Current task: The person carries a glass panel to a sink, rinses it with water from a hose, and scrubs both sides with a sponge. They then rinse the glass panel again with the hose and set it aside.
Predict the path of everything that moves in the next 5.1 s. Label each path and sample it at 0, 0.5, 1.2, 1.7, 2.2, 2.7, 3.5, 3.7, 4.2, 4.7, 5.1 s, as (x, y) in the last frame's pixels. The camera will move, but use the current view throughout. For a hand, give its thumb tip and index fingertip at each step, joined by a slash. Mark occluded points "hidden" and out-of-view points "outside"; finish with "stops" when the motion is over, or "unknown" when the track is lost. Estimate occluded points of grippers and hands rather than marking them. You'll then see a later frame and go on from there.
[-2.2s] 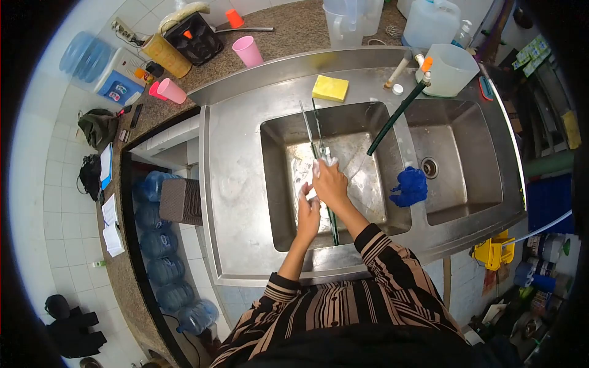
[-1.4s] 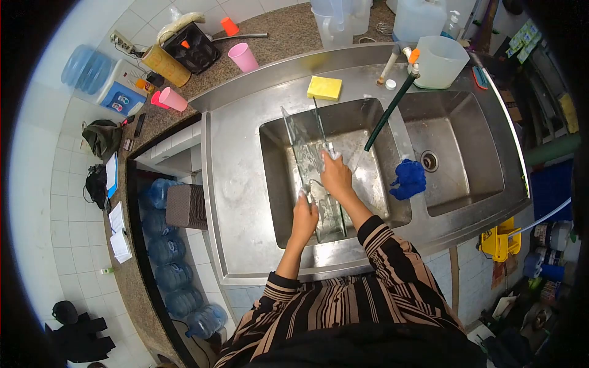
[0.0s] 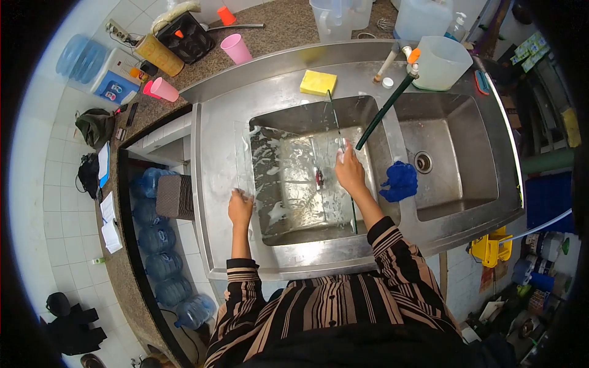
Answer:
clear glass panel: (340, 166) (336, 165) (332, 164) (330, 162) (332, 160) (333, 163) (340, 163) (344, 163) (352, 164) (355, 165) (357, 165)
left hand: (252, 197)/(240, 193) (337, 197)/(313, 178) (339, 184)/(326, 162) (342, 169)/(330, 149) (344, 170)/(338, 155) (343, 171)/(337, 156) (360, 174)/(355, 148) (369, 176)/(364, 148) (395, 167)/(376, 147) (406, 170)/(390, 152) (409, 166)/(395, 146)
right hand: (338, 153)/(349, 139) (334, 152)/(343, 146) (331, 149)/(336, 149) (334, 147)/(334, 147) (361, 134)/(363, 133) (358, 128)/(359, 132) (352, 121)/(355, 128) (354, 123)/(358, 129) (354, 126)/(361, 131) (357, 131)/(364, 134) (360, 136)/(370, 138)

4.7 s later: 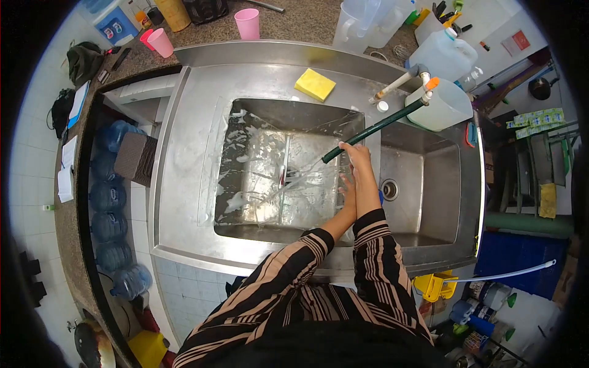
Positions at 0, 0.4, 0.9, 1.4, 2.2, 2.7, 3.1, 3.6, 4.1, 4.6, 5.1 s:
left hand: (376, 194)/(365, 173) (380, 191)/(372, 170) (373, 199)/(367, 174) (343, 186)/(339, 178) (333, 157)/(336, 166) (335, 167)/(337, 170) (329, 166)/(331, 167) (328, 167)/(330, 170) (326, 168)/(330, 172) (315, 160)/(320, 164) (317, 161)/(323, 162)
right hand: (339, 144)/(345, 149) (340, 149)/(349, 154) (343, 151)/(352, 154) (344, 152)/(352, 155) (349, 159)/(359, 156) (320, 172)/(317, 172) (318, 169)/(315, 169) (330, 172)/(328, 166) (333, 169)/(332, 163) (330, 158)/(327, 159) (418, 106)/(433, 102)

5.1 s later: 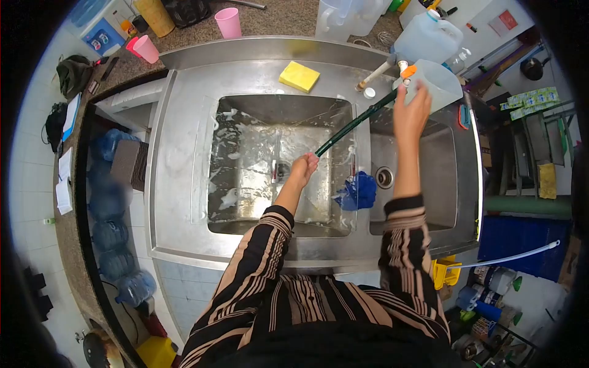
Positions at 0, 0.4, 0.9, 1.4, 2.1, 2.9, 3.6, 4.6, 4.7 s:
green hose: (357, 121) (357, 121) (357, 121) (357, 121) (357, 121) (357, 121) (354, 120) (348, 115) (345, 113)
left hand: (307, 153)/(313, 153) (309, 151)/(313, 151) (309, 149)/(313, 151) (306, 149)/(310, 150) (289, 159)/(293, 160) (286, 155)/(295, 155) (259, 187)/(266, 185) (260, 180)/(266, 178) (260, 180)/(266, 178)
right hand: (400, 86)/(417, 81) (399, 68)/(412, 76) (397, 69)/(409, 75) (401, 75)/(412, 66) (364, 110)/(363, 112) (341, 124)/(334, 130) (319, 156)/(318, 143) (294, 141)/(304, 128) (289, 133)/(299, 122)

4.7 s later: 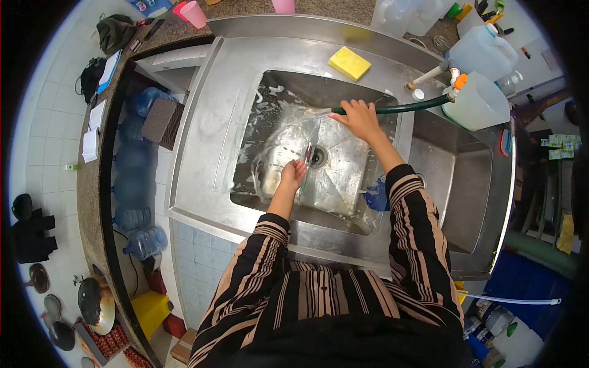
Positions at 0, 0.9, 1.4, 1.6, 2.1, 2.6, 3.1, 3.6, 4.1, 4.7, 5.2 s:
green hose: (391, 109) (404, 120) (401, 123) (401, 123) (401, 123) (401, 123) (397, 107) (403, 112) (397, 101) (391, 103) (390, 100)
left hand: (293, 160)/(299, 159) (307, 155)/(311, 156) (329, 160)/(336, 160) (327, 148)/(336, 149) (366, 148)/(380, 151) (301, 163)/(310, 164) (239, 181)/(244, 178) (210, 193)/(206, 188) (220, 178)/(216, 170) (227, 172)/(215, 161) (228, 172)/(217, 161)
right hand: (331, 118)/(343, 108) (359, 158)/(361, 146) (330, 173)/(332, 171) (351, 158)/(340, 157) (396, 157)/(387, 152) (354, 153)/(354, 154) (340, 106)/(337, 111) (354, 133)/(354, 121) (337, 93)/(345, 86) (331, 100)/(339, 94) (329, 91)/(336, 85)

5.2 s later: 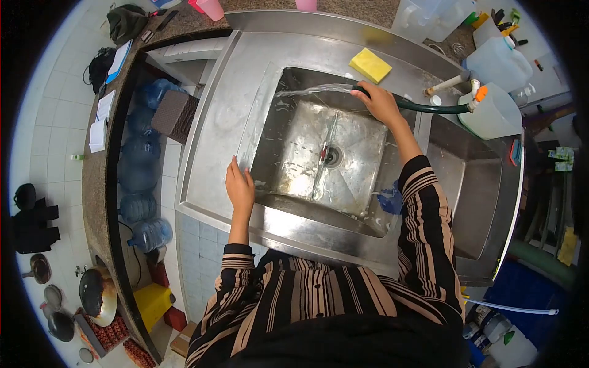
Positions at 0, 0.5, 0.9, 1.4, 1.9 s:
green hose: (411, 106) (413, 108) (410, 101) (411, 108) (421, 133)
left hand: (245, 169)/(234, 157) (265, 97)/(258, 87) (277, 62)/(272, 58) (314, 70)/(321, 78) (353, 167)/(359, 173)
right hand: (353, 93)/(359, 87) (353, 100)/(359, 95) (352, 78)/(360, 74) (352, 98)/(356, 92) (376, 170)/(380, 164)

